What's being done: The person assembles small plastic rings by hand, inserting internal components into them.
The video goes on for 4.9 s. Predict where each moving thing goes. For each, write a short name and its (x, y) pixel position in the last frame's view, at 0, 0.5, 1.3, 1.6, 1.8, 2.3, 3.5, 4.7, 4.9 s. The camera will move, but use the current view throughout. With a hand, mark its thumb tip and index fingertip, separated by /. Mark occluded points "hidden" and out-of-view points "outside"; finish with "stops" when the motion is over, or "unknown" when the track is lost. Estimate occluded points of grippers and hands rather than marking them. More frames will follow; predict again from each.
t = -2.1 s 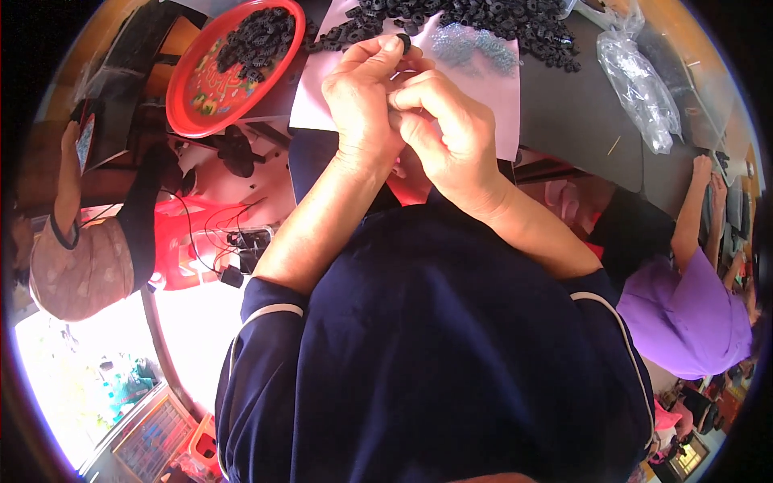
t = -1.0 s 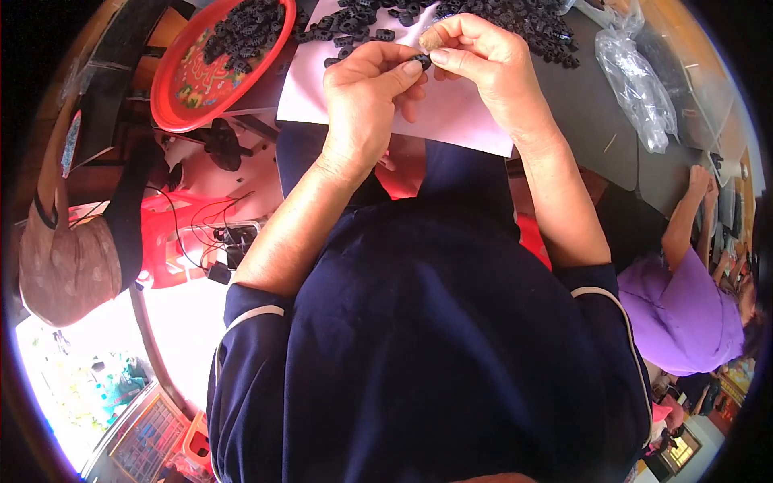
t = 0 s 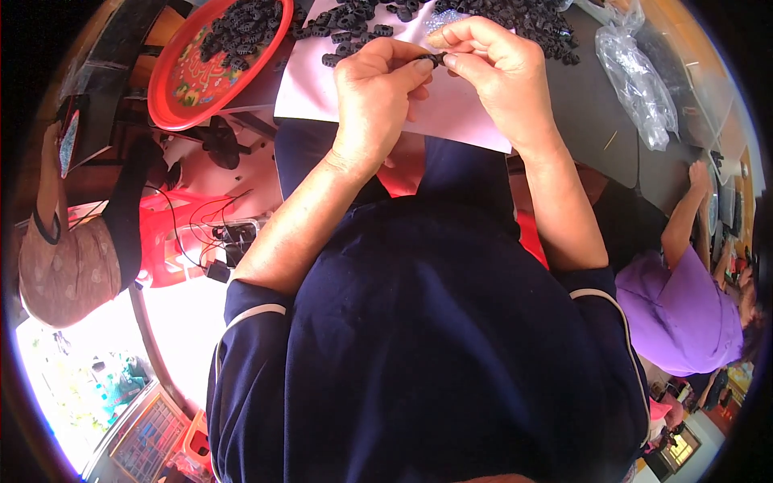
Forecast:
left hand: (428, 64)/(426, 60) (433, 69)/(430, 64) (436, 76)/(431, 69) (437, 81)/(439, 77) (446, 85)/(449, 80) (290, 8)/outside (433, 26)/(441, 37) (461, 52)/(449, 47) (450, 50)/(437, 41)
right hand: (449, 55)/(436, 40) (453, 56)/(438, 40) (461, 64)/(451, 54) (466, 75)/(461, 54) (492, 70)/(494, 48) (500, 71)/(503, 59) (448, 39)/(448, 24) (472, 37)/(464, 36) (468, 45)/(461, 44)

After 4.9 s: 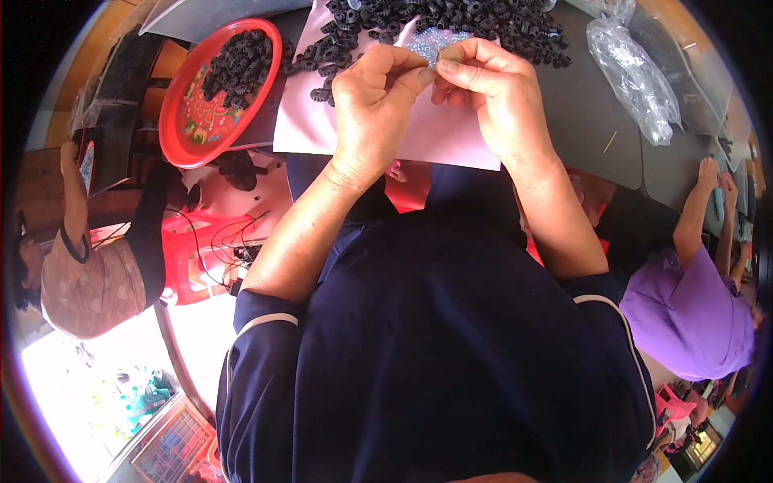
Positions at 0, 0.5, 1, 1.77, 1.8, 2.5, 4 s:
left hand: (431, 73)/(419, 65) (424, 73)/(431, 85) (441, 86)/(433, 74) (436, 74)/(429, 61) (434, 73)/(428, 60) (329, 23)/(327, 18) (412, 97)/(401, 88)
right hand: (448, 65)/(442, 65) (449, 67)/(442, 68) (453, 63)/(441, 54) (466, 69)/(467, 52) (467, 69)/(468, 53) (461, 76)/(465, 63) (377, 33)/(386, 28)

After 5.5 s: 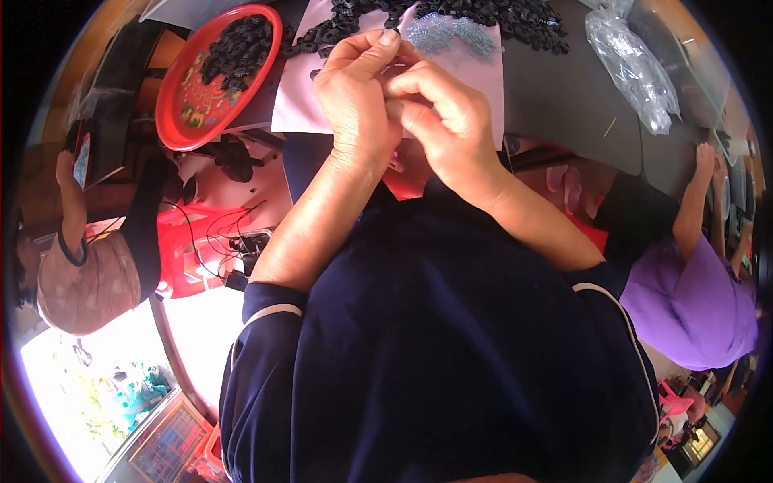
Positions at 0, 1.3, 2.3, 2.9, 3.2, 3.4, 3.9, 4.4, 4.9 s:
black plastic ring: (394, 33) (414, 60) (426, 65) hidden hidden hidden hidden hidden hidden
left hand: (384, 38)/(387, 38) (404, 61)/(409, 61) (421, 73)/(415, 69) (420, 75)/(412, 73) (379, 71)/(379, 66) (263, 27)/(259, 14) (453, 60)/(442, 54) (393, 47)/(380, 35) (411, 48)/(410, 35)
right hand: (394, 104)/(395, 93) (427, 50)/(414, 43) (449, 59)/(426, 48) (429, 83)/(415, 67) (426, 96)/(405, 65) (492, 62)/(481, 48) (498, 63)/(493, 49) (449, 44)/(443, 35) (455, 38)/(449, 32)

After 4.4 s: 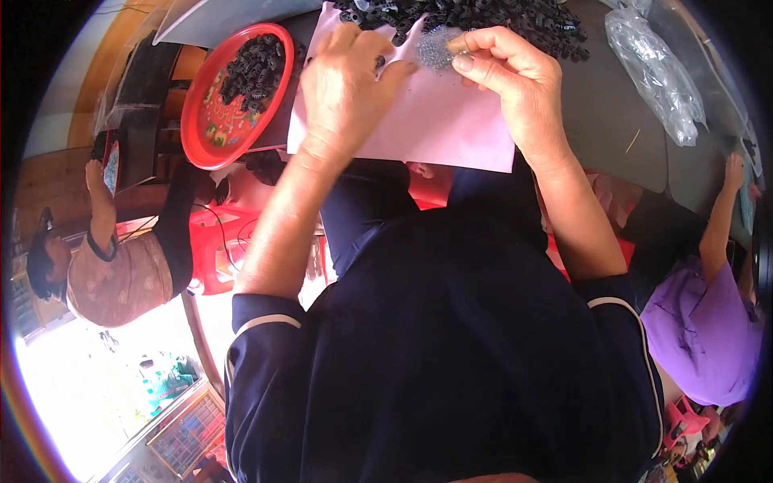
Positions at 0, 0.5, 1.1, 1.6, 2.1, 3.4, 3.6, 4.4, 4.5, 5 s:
black plastic ring: hidden hidden (432, 96) (446, 101) (457, 107) (488, 120) (480, 119) (389, 20) (387, 24) (384, 17)
left hand: (405, 65)/(391, 53) (423, 65)/(423, 51) (433, 91)/(434, 88) (445, 110)/(444, 104) (458, 118)/(455, 110) (486, 131)/(484, 121) (480, 126)/(479, 117) (390, 25)/(382, 17) stops
right hand: (459, 62)/(453, 52) (465, 55)/(459, 47) (439, 105)/(438, 88) (496, 22)/(484, 19) (480, 26)/(469, 19) (508, 42)/(506, 41) (514, 46)/(512, 45) outside outside outside

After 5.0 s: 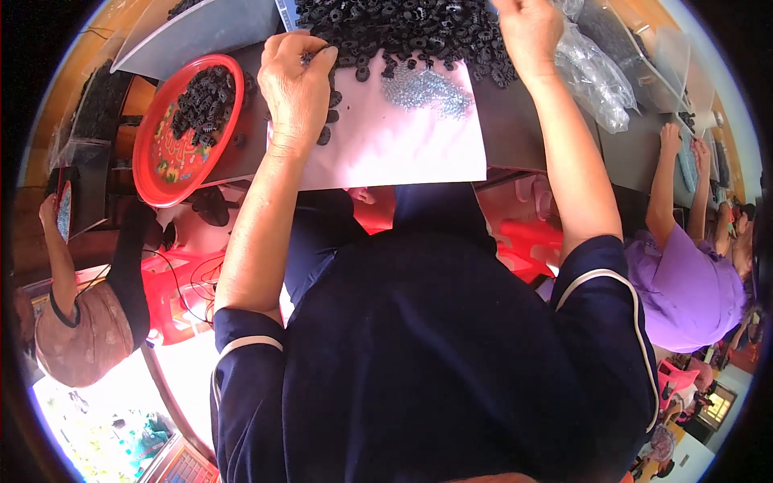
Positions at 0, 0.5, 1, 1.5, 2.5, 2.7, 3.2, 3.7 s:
black plastic ring: (329, 47) (381, 83) (378, 79) (381, 68) (375, 97) (376, 101) (378, 108) (387, 108)
small black insert: hidden hidden hidden (411, 68) (383, 87) (378, 91) (380, 97) hidden
left hand: (333, 52)/(326, 47) (383, 90)/(379, 79) (372, 85)/(373, 72) (370, 69)/(370, 60) (368, 103)/(369, 94) (371, 107)/(370, 100) (372, 110)/(373, 104) (382, 113)/(381, 112)
right hand: outside (439, 61)/(427, 57) (433, 64)/(421, 62) (419, 78)/(422, 68) (392, 78)/(381, 75) (387, 83)/(375, 80) (389, 94)/(380, 85) (397, 101)/(388, 89)

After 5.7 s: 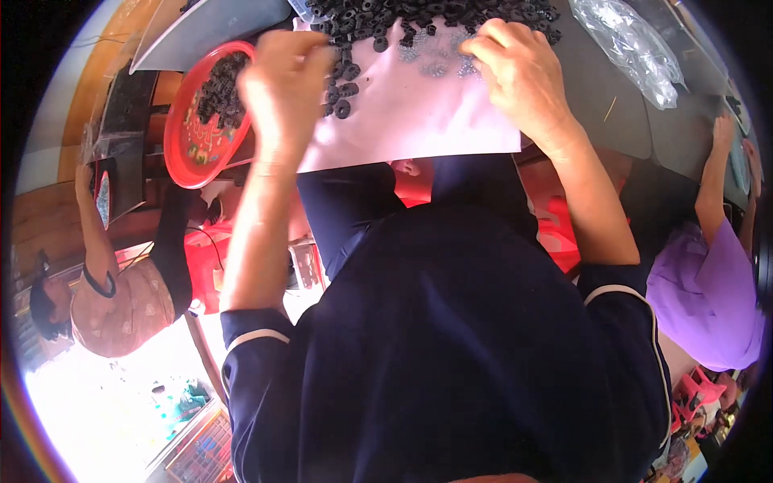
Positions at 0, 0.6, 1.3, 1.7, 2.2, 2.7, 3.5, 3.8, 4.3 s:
left hand: (313, 51)/(311, 40) (386, 45)/(386, 35) (426, 67)/(414, 61) (438, 69)/(431, 62) (441, 64)/(431, 58) (428, 67)/(429, 58) (429, 48)/(427, 39) (437, 39)/(438, 33) (351, 43)/(354, 32)
right hand: (479, 62)/(465, 48) (470, 45)/(468, 43) (460, 42)/(452, 29) (469, 38)/(457, 25) (480, 40)/(472, 27) (467, 45)/(461, 34) (471, 43)/(465, 30) (451, 29)/(442, 18) (459, 25)/(448, 13)

